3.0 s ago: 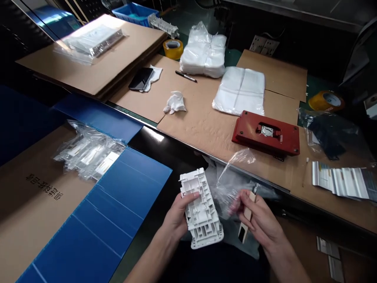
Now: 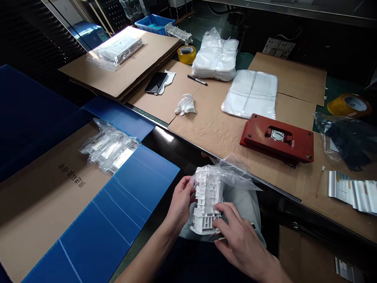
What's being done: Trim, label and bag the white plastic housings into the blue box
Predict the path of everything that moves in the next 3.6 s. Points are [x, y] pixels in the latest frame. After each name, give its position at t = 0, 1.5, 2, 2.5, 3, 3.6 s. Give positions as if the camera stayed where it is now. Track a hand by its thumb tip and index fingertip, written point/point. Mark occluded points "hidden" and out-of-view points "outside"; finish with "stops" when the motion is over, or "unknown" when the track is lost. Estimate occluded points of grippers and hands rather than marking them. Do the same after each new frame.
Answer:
white plastic housing: [207, 200] [220, 197] [216, 197] [211, 199] [216, 194] [214, 194]
clear plastic bag: [227, 178] [214, 183] [213, 180] [210, 181] [213, 178] [214, 182]
beige utility knife: [250, 226] [244, 210] [242, 208] [236, 209] [240, 205] [237, 204]
left hand: [196, 179]/[197, 183] [200, 186]/[200, 195] [204, 183]/[205, 192] [198, 177]/[203, 180] [205, 194]/[203, 186] [214, 200]/[211, 211]
right hand: [226, 239]/[215, 233] [231, 203]/[231, 203] [226, 202]/[228, 205] [222, 205]/[229, 210] [227, 196]/[233, 203] [222, 200]/[227, 203]

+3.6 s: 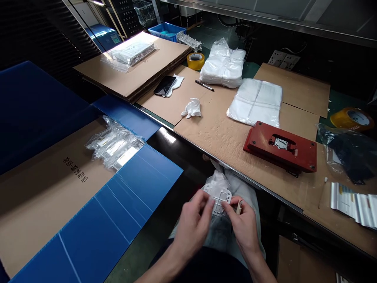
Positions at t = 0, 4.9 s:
beige utility knife: [239, 208] [265, 219]
left hand: [218, 203]/[214, 213] [198, 167]/[222, 170]
right hand: [224, 203]/[229, 207] [253, 231]/[239, 218]

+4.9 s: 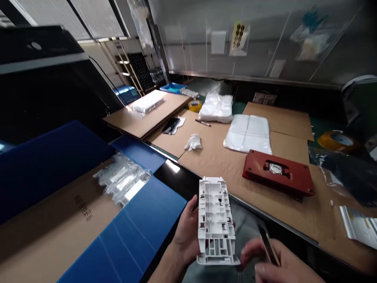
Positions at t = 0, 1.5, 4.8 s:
beige utility knife: [269, 246] [268, 232] [249, 246]
white plastic housing: [216, 221] [245, 250] [197, 224]
left hand: [201, 194]/[223, 196] outside/[241, 226] [183, 225]/[199, 206]
right hand: [257, 260]/[245, 248] [258, 239]/[243, 226] [258, 257]/[252, 254]

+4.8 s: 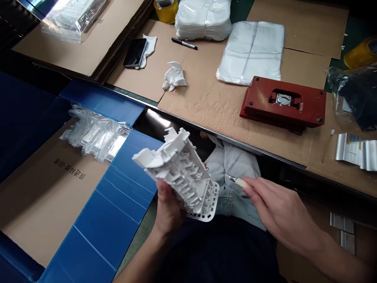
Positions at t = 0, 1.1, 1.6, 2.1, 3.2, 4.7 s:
beige utility knife: [240, 183] [235, 198] [232, 199] [231, 199] [240, 186] [232, 180]
white plastic housing: [180, 175] [183, 174] [191, 177] [192, 176] hidden [217, 189]
left hand: [158, 180]/[183, 155] [167, 183]/[187, 156] [173, 212]/[196, 174] [171, 207]/[195, 173] unknown
right hand: [249, 192]/[242, 189] [249, 204]/[232, 193] [245, 203]/[227, 194] [246, 203]/[228, 194] [247, 190]/[238, 184] [225, 256]/[205, 224]

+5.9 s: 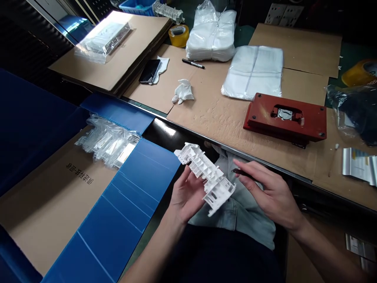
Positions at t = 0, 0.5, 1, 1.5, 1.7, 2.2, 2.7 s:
beige utility knife: [243, 174] [250, 179] [245, 195] [243, 192] [243, 193] [241, 195] [238, 199]
white plastic housing: [204, 177] [195, 170] [190, 169] [186, 168] [186, 169] [186, 169] [183, 168]
left hand: [190, 165]/[205, 162] [207, 171]/[194, 155] [206, 170]/[186, 151] [205, 171]/[182, 152] [205, 172]/[183, 152] [203, 173]/[181, 153] [201, 173]/[179, 153]
right hand: [242, 179]/[233, 162] [246, 182]/[245, 171] [233, 196]/[237, 178] [232, 194]/[236, 175] [232, 194]/[234, 179] [227, 201]/[234, 181] [221, 206]/[231, 183]

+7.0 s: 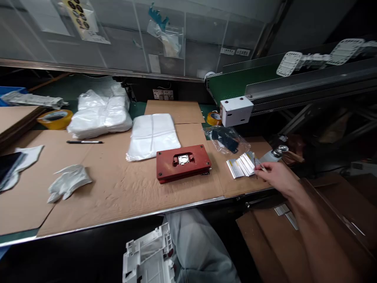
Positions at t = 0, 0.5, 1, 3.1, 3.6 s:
beige utility knife: [263, 168] [256, 186] [245, 212] [260, 161] [204, 248]
white plastic housing: hidden hidden [148, 282] hidden outside
cotton swab: [254, 166] [238, 181] [218, 200] [226, 175] [226, 175]
silver and yellow label: hidden hidden hidden [253, 162] [184, 239]

